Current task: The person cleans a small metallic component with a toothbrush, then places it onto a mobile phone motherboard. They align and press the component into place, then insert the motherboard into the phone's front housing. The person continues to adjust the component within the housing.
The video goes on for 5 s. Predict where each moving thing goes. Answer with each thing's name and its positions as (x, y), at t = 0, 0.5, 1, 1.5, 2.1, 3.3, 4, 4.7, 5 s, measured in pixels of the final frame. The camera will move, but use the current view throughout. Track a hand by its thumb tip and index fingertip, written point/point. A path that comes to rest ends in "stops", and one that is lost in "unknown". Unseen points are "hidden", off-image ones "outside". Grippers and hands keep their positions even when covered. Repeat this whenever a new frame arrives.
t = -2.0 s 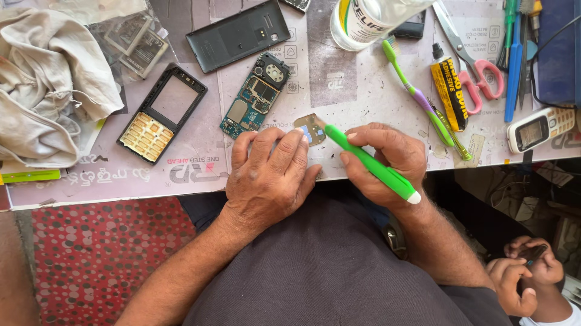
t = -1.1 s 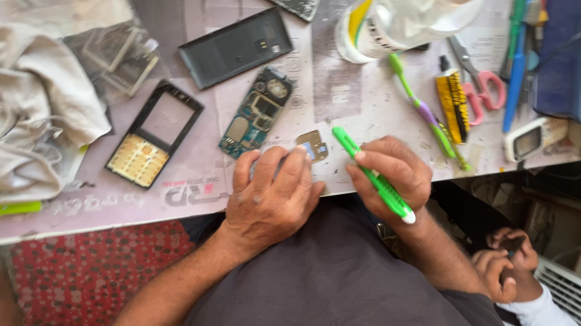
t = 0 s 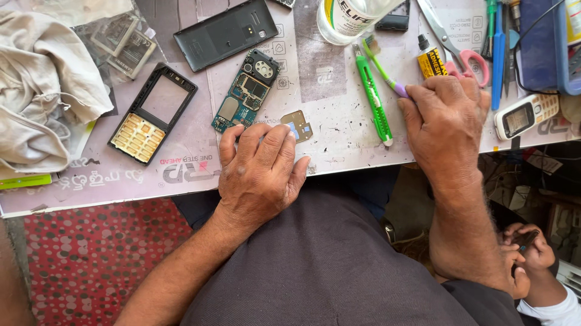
green and purple toothbrush: (401, 91) (403, 101) (381, 101) (361, 118) (373, 108) stops
left hand: (307, 160)/(291, 136) (298, 152)/(281, 130) stops
right hand: (404, 102)/(413, 97) (398, 109)/(408, 104) (374, 117)/(387, 96) (352, 131)/(365, 110) (363, 122)/(361, 102) (361, 118)/(356, 97) stops

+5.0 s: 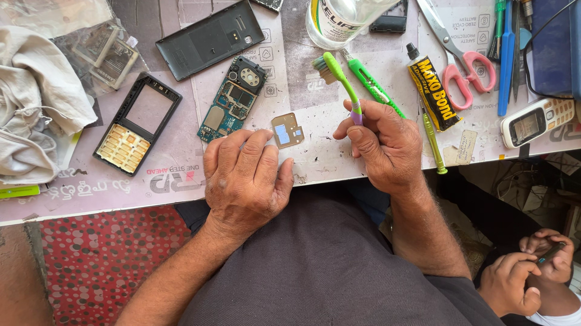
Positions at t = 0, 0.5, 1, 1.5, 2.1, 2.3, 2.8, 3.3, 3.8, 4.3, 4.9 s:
green and purple toothbrush: (357, 116) (356, 117) (354, 119) (354, 120) (351, 120) (350, 119) (349, 118) (350, 119) (346, 116) (332, 121) (356, 133)
small metal shield plate: (287, 130) (287, 130) (287, 130) (287, 130) (287, 130) (287, 130) (284, 130) (280, 137) (285, 137) (273, 144) (269, 170)
left hand: (289, 162)/(273, 144) (289, 162)/(273, 143) (288, 162)/(271, 144) (289, 164)/(272, 146) (287, 162)/(271, 143) (288, 160)/(273, 137) (286, 159)/(275, 136) (285, 159)/(272, 137) (272, 161)/(271, 129) (264, 160)/(262, 133) (260, 170)/(267, 169)
right hand: (350, 127)/(348, 103) (349, 128)/(349, 105) (347, 129)/(347, 106) (349, 131)/(347, 109) (345, 130)/(346, 108) (344, 130)/(344, 107) (343, 130)/(343, 107) (344, 130)/(344, 107) (341, 137)/(341, 118) (327, 138)/(327, 115) (343, 153)/(358, 131)

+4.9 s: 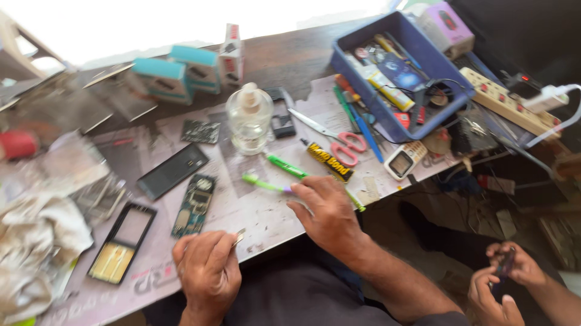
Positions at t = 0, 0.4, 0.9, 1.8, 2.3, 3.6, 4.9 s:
green and purple toothbrush: (290, 191) (255, 179) stops
small metal shield plate: (238, 238) (257, 240) (253, 211) (252, 195) (257, 207) stops
phone motherboard: (193, 206) (193, 206) (193, 206) (209, 194) (218, 215) (229, 213) (230, 215)
left hand: (231, 241)/(235, 235) (246, 245)/(251, 237) (200, 215)/(176, 195) (215, 209)/(193, 208) (217, 217)/(205, 221) (223, 223)/(227, 192) (220, 225)/(228, 192)
right hand: (287, 208)/(290, 188) (260, 226)/(248, 216) (263, 218)/(254, 194) (259, 194)/(256, 180) (264, 205)/(263, 192) (264, 205)/(269, 195) (261, 204)/(260, 194)

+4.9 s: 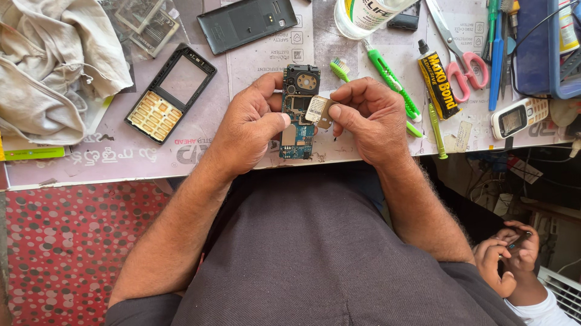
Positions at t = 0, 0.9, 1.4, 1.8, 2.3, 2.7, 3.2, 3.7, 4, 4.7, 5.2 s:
small metal shield plate: (320, 111) (327, 108) (336, 112) (332, 109) (322, 100) (314, 105) (311, 108) (307, 104) (305, 104) (308, 105) (337, 89)
left hand: (284, 119)/(304, 81) (285, 119)/(301, 77) (286, 119)/(305, 79) (284, 121)/(304, 77) (285, 118)/(299, 73) (301, 108)/(301, 79) (298, 108)/(300, 82) (280, 107)/(303, 75) (284, 116)/(308, 79) (290, 116)/(307, 77) (283, 106)/(303, 76)
right hand: (333, 110)/(335, 97) (339, 113)/(342, 89) (343, 116)/(347, 91) (341, 111)/(348, 87) (330, 116)/(328, 82) (321, 121)/(318, 85) (321, 124)/(322, 90) (318, 122)/(318, 86) (318, 120)/(318, 84) (319, 123)/(320, 90) (345, 105)/(353, 74)

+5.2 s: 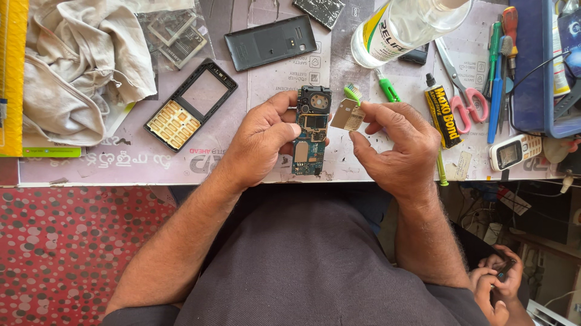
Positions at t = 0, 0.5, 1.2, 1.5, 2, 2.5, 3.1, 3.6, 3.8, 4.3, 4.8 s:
small metal shield plate: (348, 115) (342, 119) (324, 134) (338, 138) (324, 127) (321, 126) (315, 122) stops
left hand: (295, 127)/(316, 100) (296, 128)/(313, 96) (315, 139)/(317, 103) (301, 115)/(309, 92) (296, 124)/(309, 90) (293, 130)/(310, 91) (295, 133)/(314, 93) (298, 133)/(311, 91) (300, 133)/(311, 88) (302, 122)/(312, 90) (302, 125)/(313, 90)
right hand: (354, 130)/(365, 103) (348, 134)/(358, 107) (328, 141)/(340, 114) (344, 141)/(345, 118) (337, 125)/(339, 106) (335, 123)/(335, 107) (328, 121)/(331, 105) (327, 119)/(331, 103) (328, 118)/(333, 103) (330, 115)/(334, 100) (330, 119)/(326, 112)

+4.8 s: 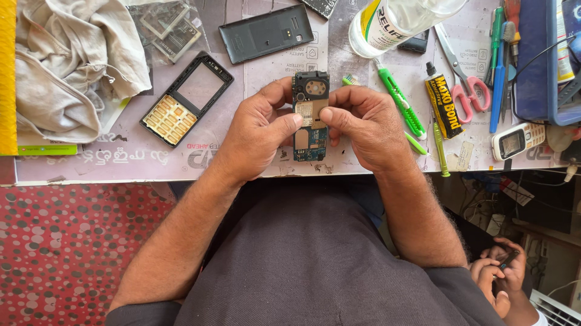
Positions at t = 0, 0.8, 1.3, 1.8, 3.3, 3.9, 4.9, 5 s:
small metal shield plate: (311, 113) (315, 122) (313, 124) (312, 128) (313, 115) (320, 121) (313, 118) (313, 118)
phone motherboard: (310, 116) (313, 122) (311, 124) (309, 128) (312, 120) (322, 130) (313, 121) (312, 121)
left hand: (299, 118)/(309, 82) (311, 120)/(314, 103) (310, 121)/(310, 108) (306, 123)/(307, 114) (310, 121)/(308, 94) (308, 119)/(315, 99) (310, 123)/(308, 104) (311, 124)/(306, 108)
right hand: (328, 112)/(323, 104) (329, 116)/(324, 109) (326, 117)/(325, 113) (322, 120)/(322, 119) (328, 125)/(322, 113) (341, 120)/(324, 116) (328, 132)/(329, 130) (327, 133)/(329, 131)

